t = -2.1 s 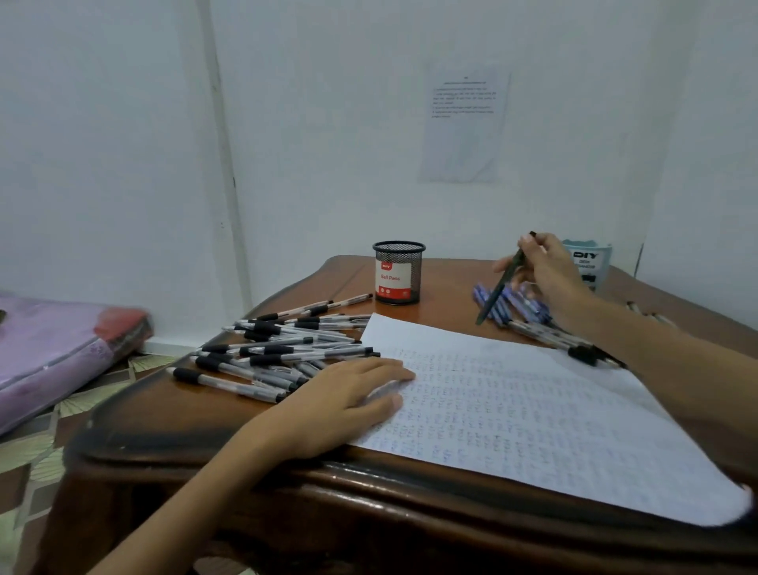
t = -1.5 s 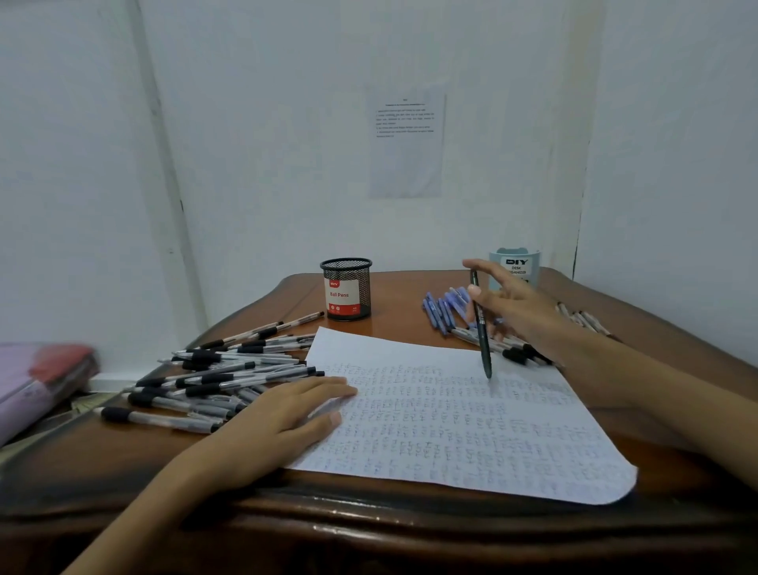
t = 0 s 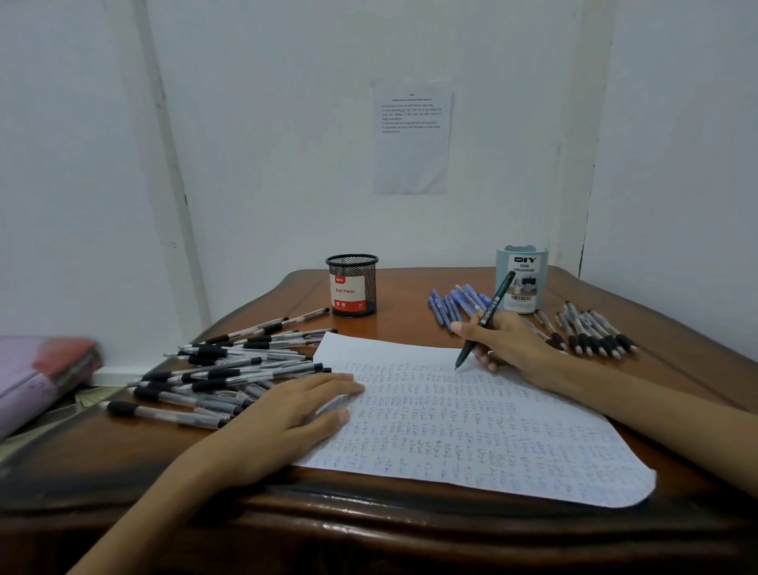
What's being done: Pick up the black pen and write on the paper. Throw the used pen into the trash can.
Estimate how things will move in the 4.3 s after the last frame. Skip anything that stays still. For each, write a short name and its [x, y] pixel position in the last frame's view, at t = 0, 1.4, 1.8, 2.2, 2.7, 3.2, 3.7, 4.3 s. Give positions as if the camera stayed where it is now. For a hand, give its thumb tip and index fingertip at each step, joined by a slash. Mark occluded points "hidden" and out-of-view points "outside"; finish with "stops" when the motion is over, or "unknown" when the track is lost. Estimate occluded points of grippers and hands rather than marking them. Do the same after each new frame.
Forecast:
dark green-black pen: [486, 319] [489, 313] [498, 331] [338, 374] outside outside outside outside
left hand: [353, 411]/[379, 387] [351, 412]/[378, 384] [343, 393]/[368, 375] [200, 375]/[226, 365] outside outside outside outside
right hand: [449, 326]/[469, 343] [453, 323]/[472, 336] [458, 342]/[449, 341] [276, 379]/[281, 374] outside outside outside [62, 383]/[28, 378]

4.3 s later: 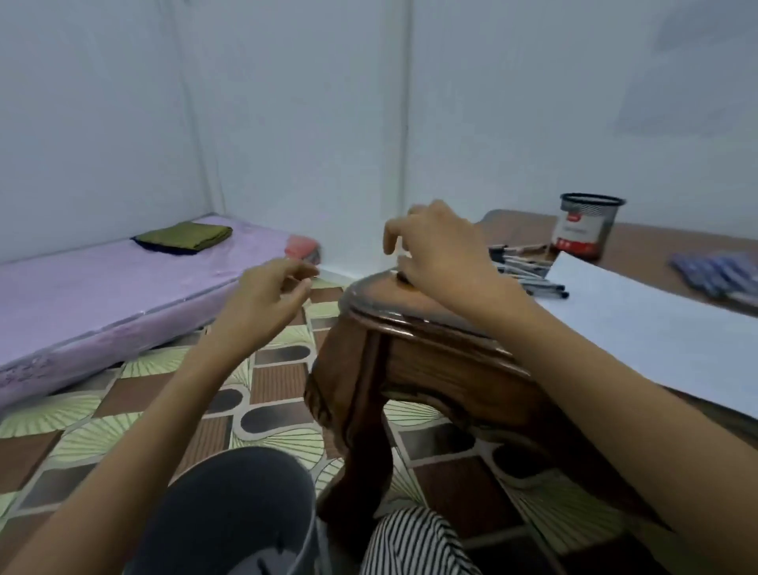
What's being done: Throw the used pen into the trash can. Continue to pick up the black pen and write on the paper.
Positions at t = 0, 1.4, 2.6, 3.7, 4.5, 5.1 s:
clear pen with black grip: hidden outside [754, 288] outside outside outside
left hand: [308, 280]/[317, 272] [671, 297]/[666, 287] [672, 311]/[670, 301] [661, 307]/[657, 298] [661, 306]/[661, 297] [661, 310]/[667, 301]
right hand: [403, 243]/[382, 235] outside outside outside outside [716, 278]/outside

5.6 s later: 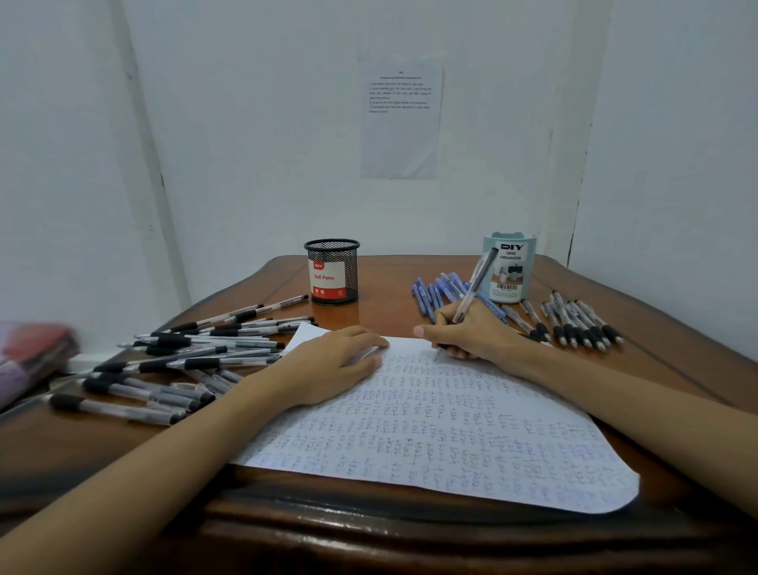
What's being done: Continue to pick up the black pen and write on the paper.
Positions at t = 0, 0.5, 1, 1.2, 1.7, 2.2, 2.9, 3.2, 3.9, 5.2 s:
clear pen with black grip: [468, 300] [467, 297] [471, 293] [470, 292] [471, 295] [476, 290] [465, 318] [460, 324] hidden hidden
left hand: [384, 353]/[394, 340] [385, 354]/[394, 340] [384, 354]/[393, 341] [384, 354]/[393, 340] [386, 355]/[393, 341] [385, 353]/[394, 340] [385, 353]/[394, 340] [385, 353]/[394, 340] [386, 354]/[396, 344] [273, 394]/[289, 366]
right hand: [413, 327]/[449, 339] [420, 328]/[447, 340] [426, 325]/[449, 337] [429, 327]/[451, 336] [424, 324]/[449, 337] [436, 282]/[442, 284] [435, 283]/[422, 307] [432, 293]/[412, 321] [490, 288]/[500, 281] [295, 309]/[290, 306]

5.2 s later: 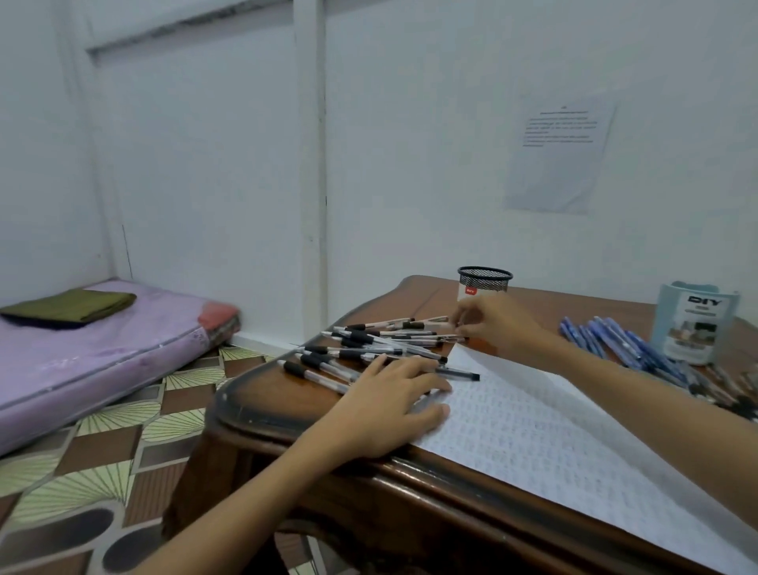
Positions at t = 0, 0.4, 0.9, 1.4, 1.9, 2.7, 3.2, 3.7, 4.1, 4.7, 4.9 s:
clear pen with black grip: [429, 325] [552, 281] [678, 353] [659, 364] [648, 342] [657, 353] [658, 353] [658, 352] [658, 352] [669, 343] [679, 351]
left hand: [451, 401]/[458, 380] [451, 400]/[458, 381] [486, 393]/[483, 376] [498, 400]/[487, 375] [502, 407]/[493, 374] stops
right hand: [453, 328]/[448, 324] [579, 294]/[581, 278] [674, 310]/[679, 288] [659, 319]/[658, 315] [630, 329]/[598, 334] [594, 357]/[641, 381] [611, 369]/[643, 380] [612, 365]/[640, 381] [612, 360]/[642, 380] [624, 328]/[646, 368] [634, 325]/[635, 322]

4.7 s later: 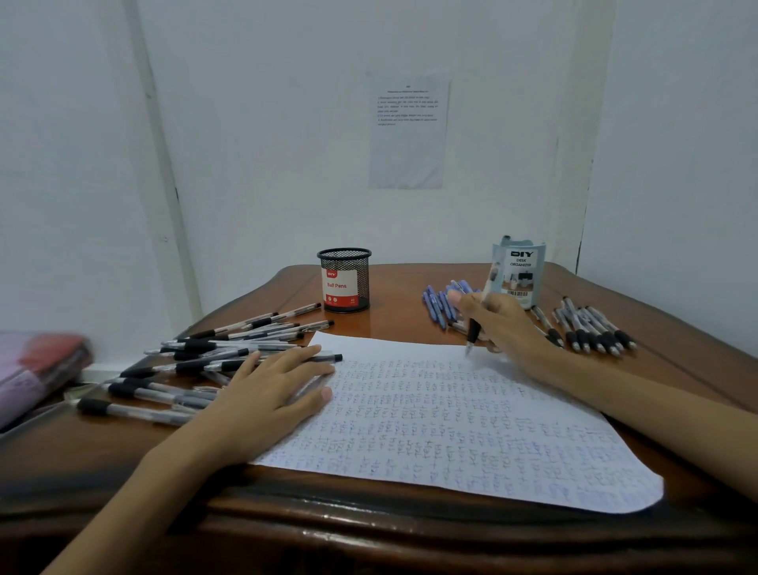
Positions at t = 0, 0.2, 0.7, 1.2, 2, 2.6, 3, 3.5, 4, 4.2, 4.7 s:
clear pen with black grip: [487, 296] [498, 301] [481, 318] [475, 330] hidden hidden hidden hidden hidden hidden hidden
clear pen with black grip: hidden hidden hidden hidden hidden [294, 331] [339, 299] [495, 297] [490, 325] [490, 303] [490, 317]
left hand: [325, 390]/[347, 353] [325, 391]/[348, 354] [326, 391]/[347, 354] [325, 390]/[348, 352] [343, 384]/[346, 358] [323, 377]/[325, 348] [322, 376]/[325, 348] [323, 377]/[328, 349] [328, 375]/[328, 351] [326, 383]/[330, 351] [323, 383]/[330, 350]
right hand: [452, 289]/[474, 322] [462, 284]/[464, 282] [455, 292]/[438, 294] [447, 307]/[438, 324] [455, 279]/[447, 275] [317, 323]/[311, 321] [355, 286]/[354, 285] [519, 258]/[508, 266] [478, 304]/[474, 276] [474, 287]/[490, 260] [449, 310]/[438, 336]

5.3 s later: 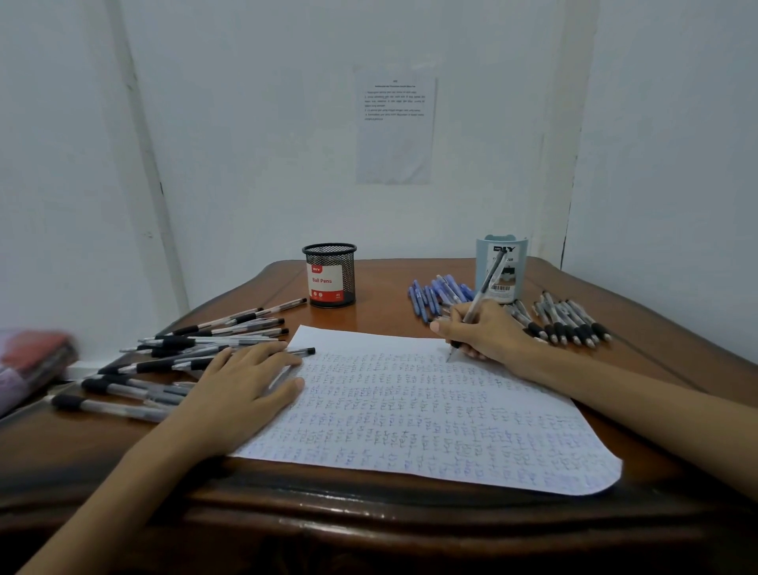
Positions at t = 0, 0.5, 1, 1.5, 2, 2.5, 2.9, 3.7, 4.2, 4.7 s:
clear pen with black grip: [477, 301] [480, 300] [480, 299] [479, 297] [484, 296] [461, 297] [529, 293] hidden hidden hidden
clear pen with black grip: [252, 358] [252, 358] [252, 358] [252, 358] [252, 358] [252, 358] [252, 358] [259, 359] [392, 273] [464, 331]
left hand: [306, 377]/[313, 347] [300, 381]/[313, 346] [307, 378]/[314, 346] [307, 377]/[316, 346] [297, 388]/[313, 346] [303, 383]/[313, 346] [310, 371]/[311, 344] [195, 366]/[197, 341] [198, 366]/[203, 332] [349, 378]/[359, 353]
right hand: [433, 324]/[463, 335] [438, 318]/[465, 332] [443, 322]/[466, 330] [441, 317]/[465, 329] [449, 278]/[454, 290] [437, 295]/[436, 298] [512, 284]/[518, 275] [281, 358]/[278, 345] [426, 251]/[418, 264] [459, 301]/[463, 292]

